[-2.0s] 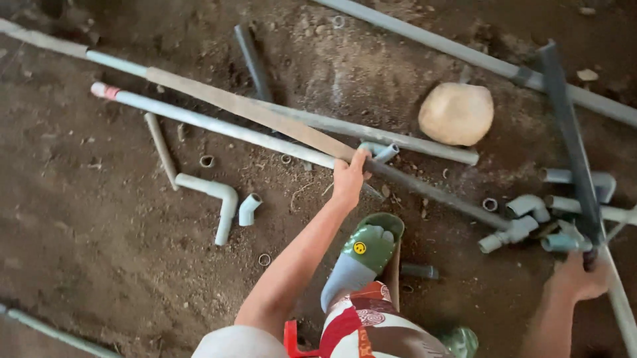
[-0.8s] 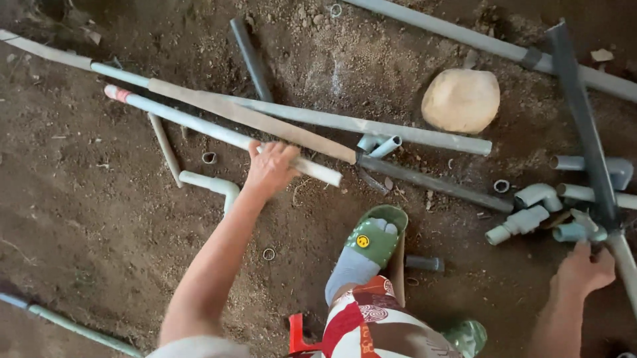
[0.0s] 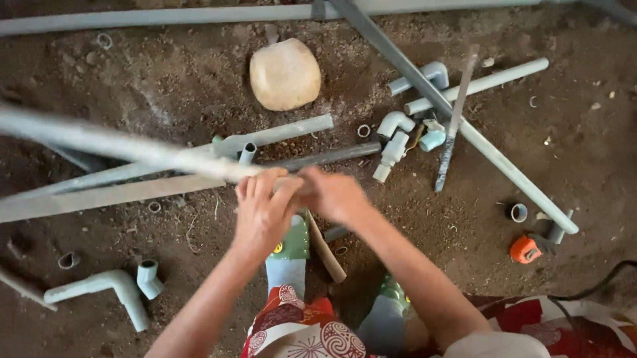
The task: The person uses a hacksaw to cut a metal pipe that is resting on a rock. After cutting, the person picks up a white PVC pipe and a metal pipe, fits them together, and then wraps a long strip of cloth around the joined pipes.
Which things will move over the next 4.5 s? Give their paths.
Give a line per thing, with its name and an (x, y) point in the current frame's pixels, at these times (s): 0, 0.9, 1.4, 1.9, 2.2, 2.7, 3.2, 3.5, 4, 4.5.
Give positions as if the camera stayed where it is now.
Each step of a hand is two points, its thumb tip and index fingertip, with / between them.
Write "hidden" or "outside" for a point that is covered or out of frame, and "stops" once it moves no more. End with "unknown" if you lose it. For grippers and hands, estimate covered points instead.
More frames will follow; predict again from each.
white PVC pipe with red end: (129, 147) outside outside outside hidden hidden hidden outside outside outside
long beige hose with dark pipe end: (114, 196) (10, 271) outside outside (60, 246) (32, 259) stops
short gray pipe piece: (247, 154) (247, 154) (247, 154) (247, 154) (247, 154) (247, 154) (247, 154) (247, 154) (247, 154) (216, 129)
left hand: (298, 194)/(301, 183) (242, 221)/(239, 189) (204, 254)/(188, 190) (211, 156)/(208, 111) (237, 148)/(229, 112) (190, 145)/(170, 128) (189, 151)/(170, 138) (177, 148)/(175, 132) (175, 135)/(174, 126) (204, 119)/(191, 113)
right hand: (299, 204)/(305, 176) outside unknown

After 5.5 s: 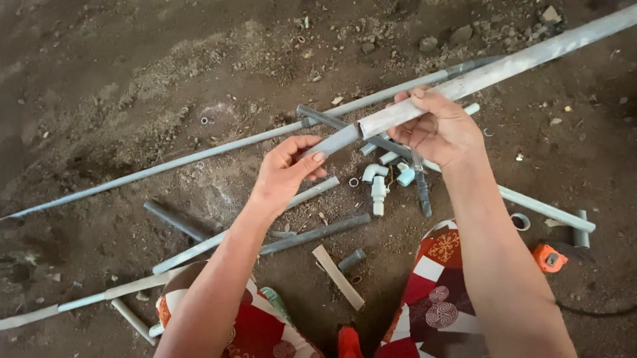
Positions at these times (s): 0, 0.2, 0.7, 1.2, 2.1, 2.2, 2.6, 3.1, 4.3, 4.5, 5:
white PVC pipe with red end: (498, 71) (498, 69) (508, 61) (531, 48) (567, 12) (544, 22) (525, 41) (498, 58) (487, 67) (486, 72) (482, 75)
short gray pipe piece: (330, 144) (332, 148) (328, 143) (328, 143) (324, 142) (327, 139) (320, 136) (316, 142) (312, 146) stops
left hand: (322, 155)/(319, 141) (325, 156)/(321, 143) (322, 151)/(318, 140) (325, 151)/(319, 142) (325, 140)/(321, 136) (328, 141)/(323, 133) (329, 135)/(322, 131) (326, 138)/(322, 134) (331, 146)/(323, 135) (327, 144)/(324, 138) (327, 140)/(326, 134)
right hand: (420, 94)/(418, 95) (419, 94)/(417, 94) (416, 95)/(417, 96) (409, 96)/(411, 97) (409, 82)/(413, 81) (413, 83)/(411, 77) (422, 76)/(416, 78) (427, 81)/(425, 84) (429, 90)/(427, 82) (424, 93)/(423, 86) (426, 91)/(426, 82)

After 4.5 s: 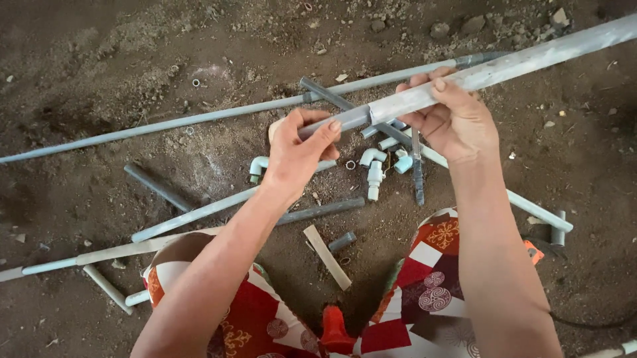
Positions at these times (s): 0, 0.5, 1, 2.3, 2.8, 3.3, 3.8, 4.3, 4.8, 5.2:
white PVC pipe with red end: (504, 69) (499, 71) (501, 69) (445, 96) (396, 109) (404, 116) (400, 102) (460, 97) (511, 84) (493, 79)
long beige hose with dark pipe end: (129, 250) (129, 250) (129, 250) (129, 250) (129, 250) (129, 250) (129, 250) (164, 243) (109, 240) (103, 244)
short gray pipe piece: (336, 122) (337, 119) (334, 119) (325, 112) (347, 119) (356, 132) (359, 115) (371, 127) (372, 130) (366, 129)
left hand: (334, 127)/(330, 120) (336, 121)/(333, 116) (329, 118)/(328, 115) (347, 119)/(333, 97) unknown
right hand: (440, 83)/(438, 77) (442, 82)/(442, 73) (444, 83)/(438, 80) (387, 106)/(380, 96) (412, 107)/(399, 90) (425, 114)/(409, 98) (418, 98)/(407, 88) (435, 107)/(422, 97) (429, 111)/(437, 102) (417, 108)/(422, 99)

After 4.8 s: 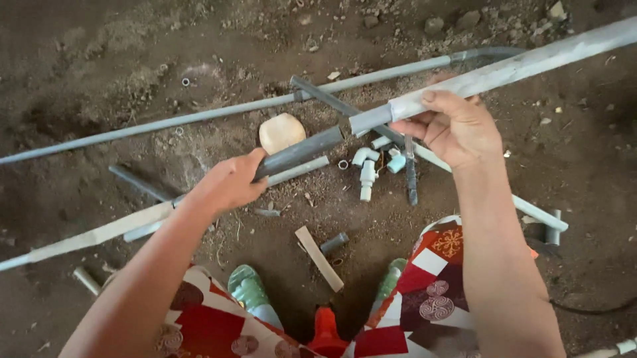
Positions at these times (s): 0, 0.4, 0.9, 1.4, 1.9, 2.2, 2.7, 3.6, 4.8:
white PVC pipe with red end: (513, 70) (502, 64) (486, 62) (450, 86) (419, 126) (395, 171) (403, 171) (395, 162) (395, 162)
long beige hose with dark pipe end: (105, 232) (98, 235) (103, 228) (116, 238) (124, 236) (123, 238) (115, 237) (109, 226) (109, 226)
left hand: (261, 180)/(262, 158) (266, 177)/(269, 156) (267, 181)/(274, 155) (292, 190)/(287, 167) (271, 196)/(273, 182) (274, 206)/(276, 197) (283, 204)/(284, 199) (237, 158)/(224, 150) (233, 158)/(236, 129)
right hand: (428, 100)/(436, 90) (416, 97)/(421, 88) (385, 114)/(392, 103) (349, 145)/(360, 134) (325, 169)/(333, 165) (327, 182)/(331, 184) (328, 188)/(335, 192) (342, 237)/(342, 241) (318, 211)/(323, 206)

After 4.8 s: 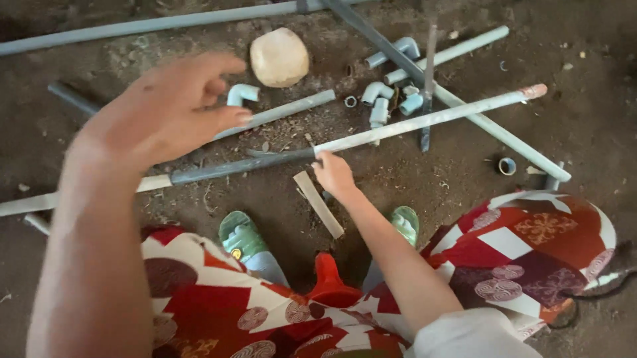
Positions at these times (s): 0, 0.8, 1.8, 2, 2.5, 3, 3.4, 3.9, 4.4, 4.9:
small dark gray strip: (261, 153) (261, 153) hidden hidden (346, 72) (349, 77) (332, 67) (336, 75) (341, 63) (320, 78)
left hand: (240, 118)/(238, 68) (231, 108)/(225, 48) (269, 117)/(253, 69) (259, 107)/(251, 73) (353, 66)/(326, 58) (347, 49)/(351, 50) (341, 55)/(344, 52) (343, 62)/(348, 64) (304, 20)/(286, 8) (339, 72)/(340, 84)
right hand: (316, 166)/(321, 160) (347, 130)/(349, 125) (271, 123)/(271, 120) (280, 115)/(278, 112) (343, 82)/(349, 78) (383, 65)/(365, 69) (355, 84)/(368, 62) (339, 96)/(338, 102) (353, 94)/(346, 93) (326, 116)/(326, 114)

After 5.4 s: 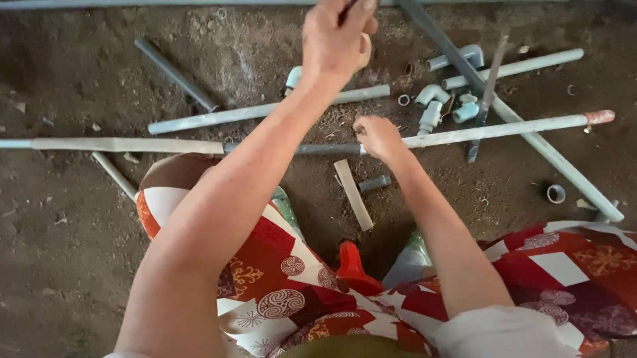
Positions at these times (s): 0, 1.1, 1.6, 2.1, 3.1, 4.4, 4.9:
white PVC pipe with red end: (493, 131) (468, 87) (443, 72) (521, 103) (482, 114) stops
long beige hose with dark pipe end: (127, 145) (102, 152) (110, 144) (90, 144) (124, 111) (380, 59) (452, 31)
small dark gray strip: (346, 12) (320, 74) hidden hidden (97, 39) (180, 35) hidden
left hand: (381, 19)/(380, 26) (316, 83)/(317, 70) (307, 94)/(304, 94) (311, 88)/(304, 85) (117, 49)/(123, 49) (176, 51)/(178, 42) (200, 101)/(201, 99)
right hand: (353, 137)/(355, 121) (363, 125)/(353, 102) (366, 114)/(361, 81) (364, 116)/(362, 74) (479, 78)/(501, 74) (514, 61)/(510, 57) unknown

